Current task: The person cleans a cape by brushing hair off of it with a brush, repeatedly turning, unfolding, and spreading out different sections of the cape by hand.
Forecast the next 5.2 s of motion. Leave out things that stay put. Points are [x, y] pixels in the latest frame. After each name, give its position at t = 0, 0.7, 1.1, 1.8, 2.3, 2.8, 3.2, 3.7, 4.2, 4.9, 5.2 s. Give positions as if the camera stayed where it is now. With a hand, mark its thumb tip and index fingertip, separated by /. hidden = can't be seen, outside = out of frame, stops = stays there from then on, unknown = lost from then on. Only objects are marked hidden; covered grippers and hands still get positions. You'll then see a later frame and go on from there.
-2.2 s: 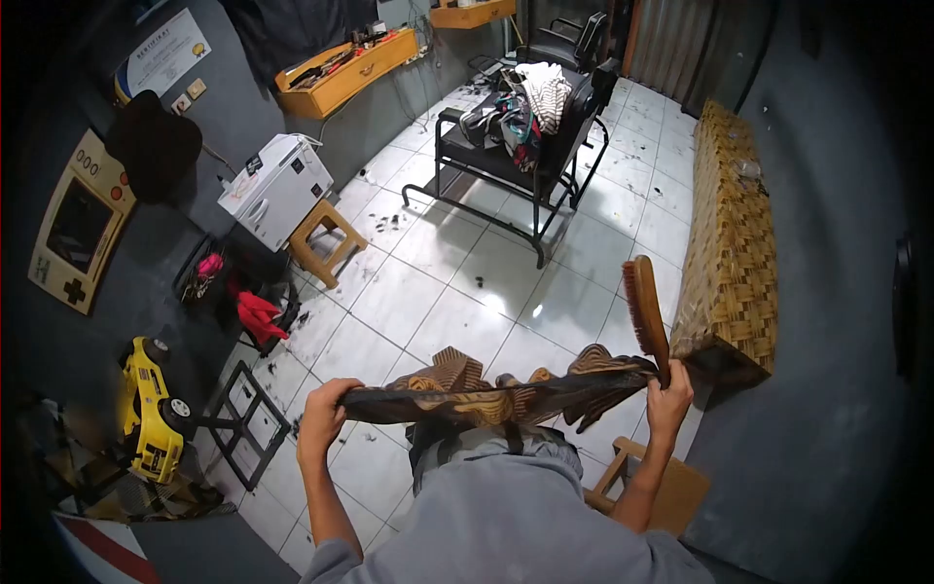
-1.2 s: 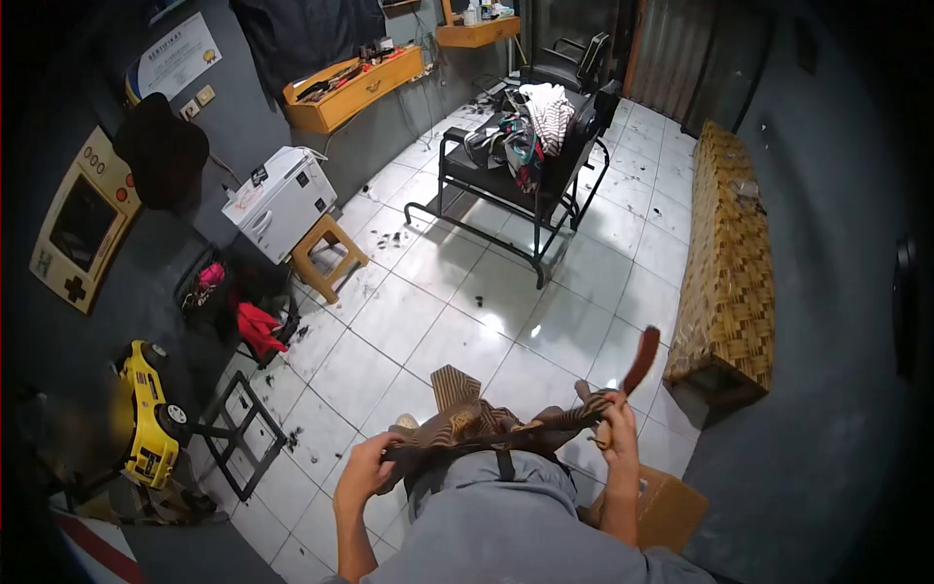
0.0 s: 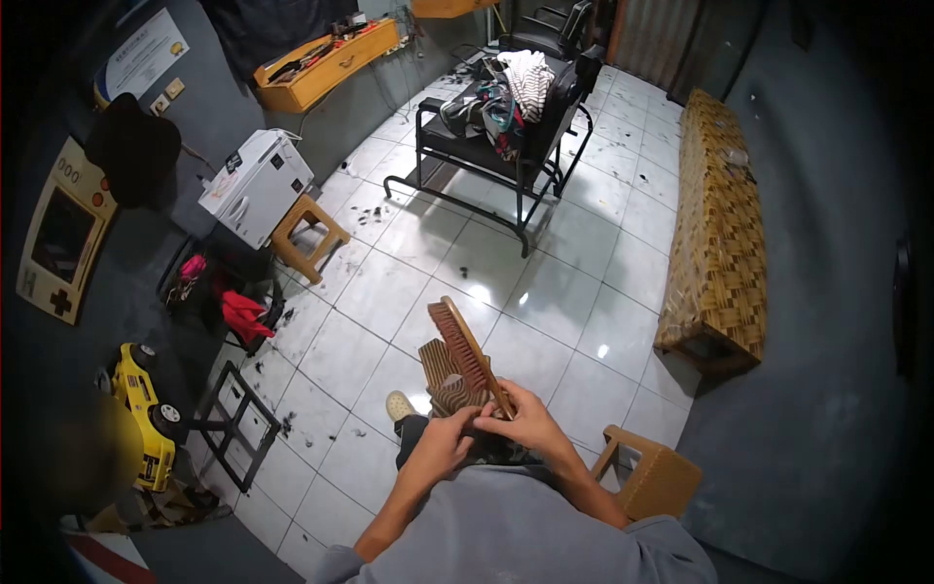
brown patterned barber cape: [450, 385] [461, 380] [449, 392] [447, 368] [439, 370] [440, 365] [437, 366] [447, 357] [418, 366] [434, 372] [483, 379]
wooden hand brush: [467, 350] [514, 337] [467, 372] [482, 361] [466, 360] [472, 353] [466, 361] [491, 345] [481, 387] [497, 392] [444, 428]
left hand: [472, 437]/[479, 408] [462, 426]/[468, 405] [466, 430]/[478, 414] [457, 423]/[463, 403] [461, 419]/[469, 402] [466, 404]/[462, 385] [462, 403]/[462, 385] [463, 393]/[467, 382] [367, 327]/[360, 313] [386, 328]/[385, 325] [423, 343]/[416, 342]
right hand: [480, 425]/[485, 392] [499, 397]/[506, 383] [494, 416]/[491, 401] [483, 416]/[484, 393] [483, 417]/[482, 393] [481, 410]/[483, 388] [484, 410]/[482, 386] [479, 405]/[474, 369] [495, 402]/[490, 389] [507, 412]/[506, 387] [489, 443]/[482, 421]

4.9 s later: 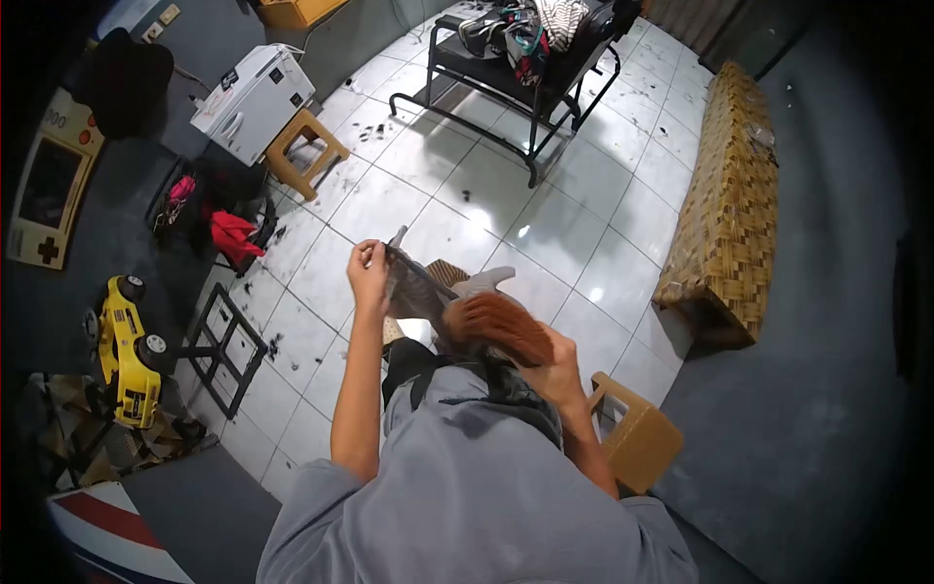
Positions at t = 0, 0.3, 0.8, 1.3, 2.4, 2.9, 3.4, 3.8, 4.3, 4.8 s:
brown patterned barber cape: [430, 298] [482, 310] [491, 313] [493, 310] [488, 311] [325, 347] [236, 423] [203, 461] [163, 486] [181, 458]
wooden hand brush: [501, 327] [438, 362] [437, 356] [423, 361] [542, 253] [484, 316] [340, 377] [338, 333] [284, 372] [223, 420]
left hand: [380, 245]/[379, 242] [420, 265]/[412, 263] [455, 362]/[465, 339] [458, 305]/[463, 311] [469, 270]/[480, 266] [198, 362]/[196, 329] [197, 415]/[199, 387] [173, 449]/[163, 409] [129, 461]/[120, 415] [185, 456]/[171, 418]
right hand: [509, 351]/[512, 322] [486, 383]/[480, 359] [482, 380]/[479, 359] [472, 377]/[464, 358] [548, 317]/[546, 267] [491, 335]/[505, 332] [332, 389]/[348, 386] [362, 361]/[378, 381] [374, 428]/[392, 424] [250, 463]/[258, 470]

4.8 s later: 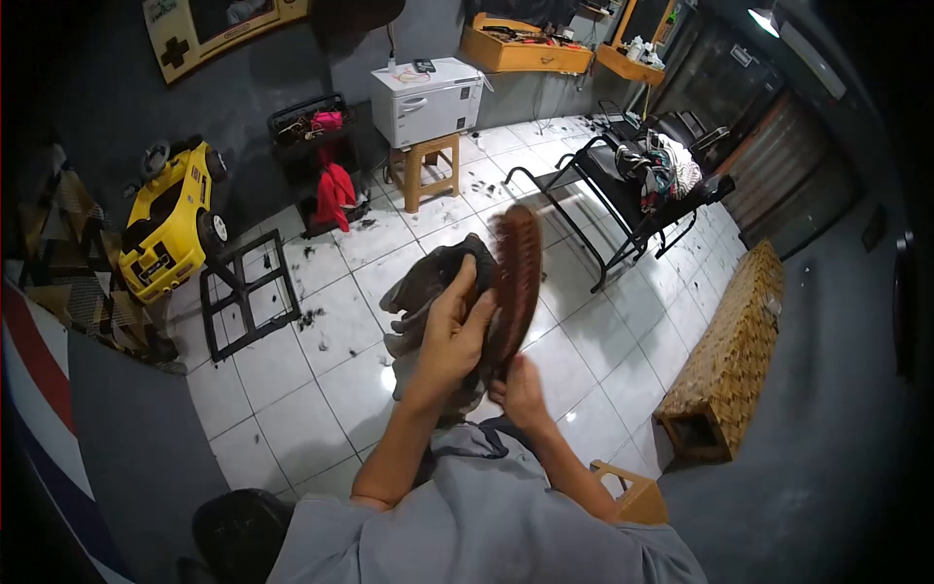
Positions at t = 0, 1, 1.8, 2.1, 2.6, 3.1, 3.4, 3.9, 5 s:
brown patterned barber cape: [423, 307] [460, 339] [466, 335] [468, 333] [461, 339] [431, 321] [390, 343] [496, 337] [465, 323]
wooden hand brush: [512, 296] [464, 400] [466, 398] [500, 321] [475, 409] [483, 419] [487, 425] hidden [494, 351]
left hand: [492, 295]/[469, 254] [467, 232]/[448, 188] [454, 237]/[419, 189] [477, 254]/[430, 201] [470, 264]/[407, 206] [520, 291]/[440, 234] [483, 278]/[398, 225] [502, 279]/[423, 235] [468, 233]/[379, 201]
right hand: [519, 350]/[494, 369] [469, 399]/[471, 404] [475, 414]/[486, 414] [513, 355]/[502, 380] [475, 422]/[483, 417] [487, 372]/[473, 368] [487, 426]/[500, 427] [483, 386]/[467, 379] [515, 376]/[513, 398]

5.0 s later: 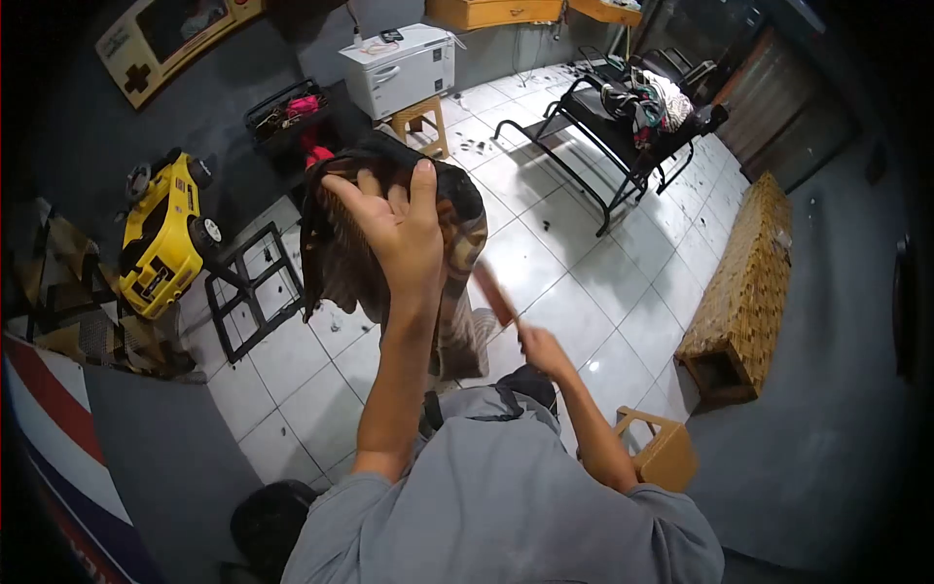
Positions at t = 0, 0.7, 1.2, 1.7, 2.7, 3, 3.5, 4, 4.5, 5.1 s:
brown patterned barber cape: [445, 263] [572, 247] [621, 278] [706, 287] [723, 276] [764, 260] [741, 264] [738, 268] [752, 264] [750, 283]
wooden hand brush: [496, 299] [558, 304] [688, 229] [697, 211] [746, 224] [738, 230] [724, 239] [630, 314] [642, 297] [667, 265]
left hand: [430, 166]/[339, 155] [578, 180]/[497, 146] [619, 266]/[599, 248] [699, 293]/[699, 266] [719, 258]/[718, 263] [761, 224]/[761, 225] [740, 245]/[733, 220] [736, 234]/[721, 210] [754, 251]/[736, 225] [750, 291]/[744, 276]
right hand: [521, 323]/[523, 347] [558, 337]/[565, 360] [650, 273]/[649, 266] [718, 280]/[712, 271] [744, 258]/[726, 269] [647, 323]/[640, 331] [728, 276]/[708, 285] [644, 336]/[640, 349] [655, 314]/[651, 321] [698, 303]/[688, 318]

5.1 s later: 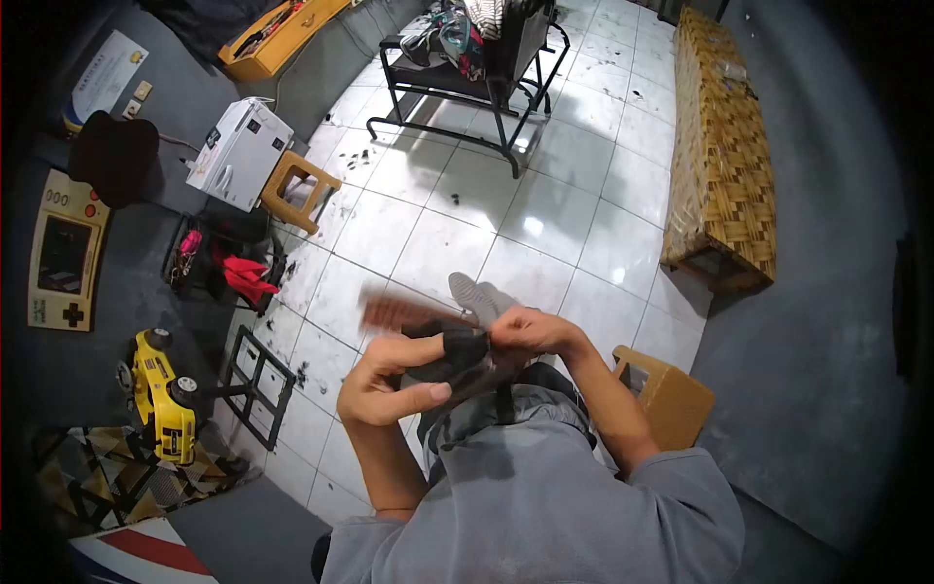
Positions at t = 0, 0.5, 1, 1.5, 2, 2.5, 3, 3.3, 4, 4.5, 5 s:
brown patterned barber cape: [470, 355] [446, 323] [400, 317] [439, 311] [442, 300] [402, 312] [399, 338] [383, 324] [397, 314] [439, 315] [417, 309]
wooden hand brush: [416, 314] [499, 264] [507, 328] [462, 229] [528, 258] [504, 319] [419, 282] [509, 320] [500, 321] [449, 275] [495, 238]
left hand: [436, 397]/[458, 340] [394, 337]/[376, 250] [320, 303]/[280, 231] [446, 266]/[415, 201] [387, 261]/[342, 211] [349, 258]/[296, 229] [339, 248]/[313, 228] [310, 253]/[276, 235] [336, 248]/[288, 237] [383, 239]/[343, 227] [341, 262]/[301, 259]
right hand: [493, 336]/[496, 353] [530, 283]/[530, 311] [532, 343]/[540, 343] [496, 299]/[473, 321] [549, 288]/[543, 315] [527, 336]/[537, 345] [454, 330]/[458, 343] [526, 330]/[539, 344] [517, 334]/[529, 343] [475, 332]/[475, 334] [520, 290]/[513, 312]

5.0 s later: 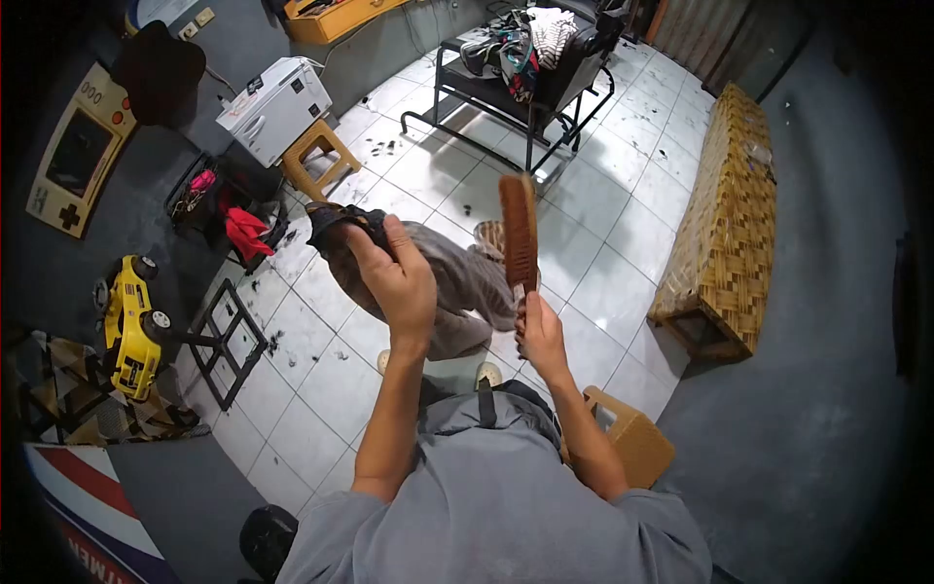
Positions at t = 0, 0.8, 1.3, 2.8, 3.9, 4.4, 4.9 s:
brown patterned barber cape: [450, 280] [428, 294] [423, 303] [467, 318] [471, 337] [462, 341] [476, 341]
wooden hand brush: [520, 244] [525, 216] [514, 339] [522, 332] [530, 242] [501, 221] [548, 173]
left hand: [395, 216]/[350, 205] [384, 226]/[354, 199] [375, 210]/[330, 185] [420, 308]/[456, 262] [436, 330]/[462, 328] [402, 323]/[435, 309] [488, 317]/[491, 270]
right hand: [533, 295]/[519, 316] [526, 290]/[506, 314] [526, 347]/[538, 368] [531, 344]/[535, 370] [500, 305]/[509, 306] [478, 298]/[497, 292] [518, 261]/[511, 265]

